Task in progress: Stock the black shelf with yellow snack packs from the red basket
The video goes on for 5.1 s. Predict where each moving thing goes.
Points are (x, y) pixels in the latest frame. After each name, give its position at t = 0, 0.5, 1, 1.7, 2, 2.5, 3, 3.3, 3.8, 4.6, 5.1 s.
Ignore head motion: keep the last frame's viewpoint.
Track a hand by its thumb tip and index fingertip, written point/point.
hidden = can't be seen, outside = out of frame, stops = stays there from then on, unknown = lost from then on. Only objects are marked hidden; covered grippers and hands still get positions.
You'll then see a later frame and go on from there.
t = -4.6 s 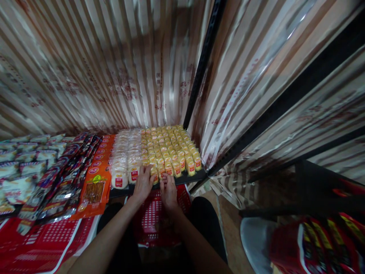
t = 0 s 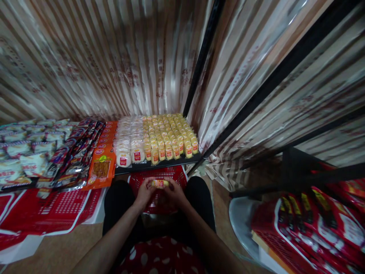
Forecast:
yellow snack pack: (160, 183) (160, 181) (174, 166) (185, 151) (187, 150) (187, 153) (184, 151) stops
left hand: (158, 187)/(155, 180) (155, 182)/(159, 174) (172, 165)/(172, 158) (184, 151)/(185, 145) (185, 149)/(185, 144) (182, 156)/(185, 153) (182, 160)/(186, 158) (182, 159)/(186, 158) (184, 161)/(187, 160) (154, 159)/(154, 156) (154, 159)/(153, 158)
right hand: (165, 187)/(163, 179) (162, 188)/(163, 180) (174, 173)/(176, 165) (192, 160)/(191, 153) (195, 157)/(196, 150) (196, 154)/(201, 147) (195, 148)/(200, 142) (192, 148)/(197, 141) (192, 146)/(198, 141) (169, 160)/(164, 152) (161, 158)/(157, 152)

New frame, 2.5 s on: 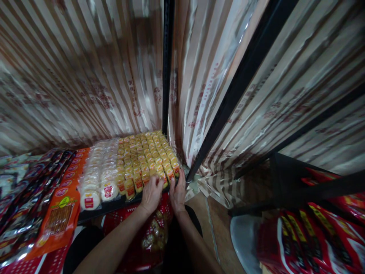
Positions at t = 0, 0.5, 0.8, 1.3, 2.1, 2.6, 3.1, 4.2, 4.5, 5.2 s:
left hand: (160, 184)/(163, 179) (161, 188)/(166, 184) (162, 186)/(166, 183) (164, 188)/(168, 186) (125, 194)/(125, 189) (126, 193)/(126, 191) (122, 192)/(119, 185) (130, 186)/(128, 175) (130, 186)/(128, 175) (138, 187)/(141, 177)
right hand: (175, 179)/(180, 169) (174, 171)/(179, 163) (171, 171)/(176, 162) (170, 169)/(178, 161) (143, 193)/(136, 184) (134, 191)/(129, 184) (129, 190)/(132, 179) (139, 190)/(135, 181) (142, 198)/(136, 187) (148, 197)/(143, 186)

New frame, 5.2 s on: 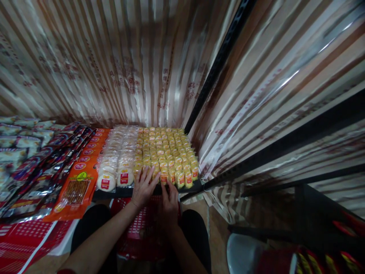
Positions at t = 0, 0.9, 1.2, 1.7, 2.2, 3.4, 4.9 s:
left hand: (155, 182)/(160, 174) (168, 190)/(173, 180) (173, 185)/(173, 172) (172, 182)/(172, 170) (172, 182)/(173, 171) (172, 184)/(174, 173) (178, 188)/(182, 179)
right hand: (164, 195)/(161, 183) (176, 198)/(175, 188) (184, 194)/(185, 184) (187, 193)/(187, 184) (179, 183)/(184, 175) (179, 181)/(184, 177) (199, 167)/(197, 162)

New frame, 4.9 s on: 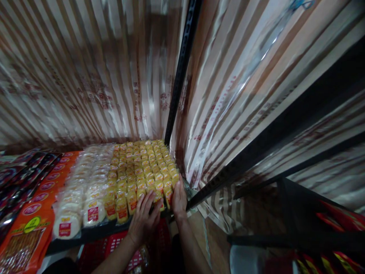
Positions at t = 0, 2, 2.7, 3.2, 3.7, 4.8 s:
left hand: (158, 211)/(162, 200) (127, 206)/(127, 191) (137, 211)/(135, 193) (136, 209)/(136, 191) (131, 207)/(136, 192) (131, 207)/(136, 191)

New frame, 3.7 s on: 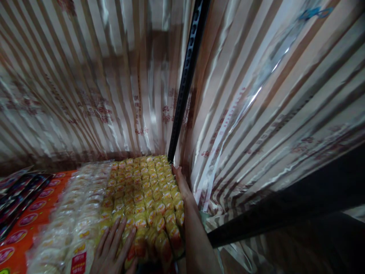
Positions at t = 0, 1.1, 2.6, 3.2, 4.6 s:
left hand: (129, 250)/(136, 230) (129, 250)/(135, 227) (128, 250)/(134, 227) (130, 252)/(134, 229) (185, 219)/(183, 206)

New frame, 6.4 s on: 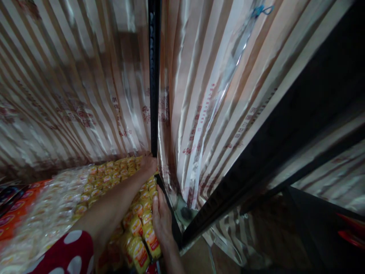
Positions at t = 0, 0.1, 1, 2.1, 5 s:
yellow snack pack: (140, 255) (140, 255) (140, 255) (136, 254) (160, 171)
right hand: (157, 198)/(158, 186) (157, 198)/(158, 186) (141, 269)/(147, 244) outside/(135, 255) unknown

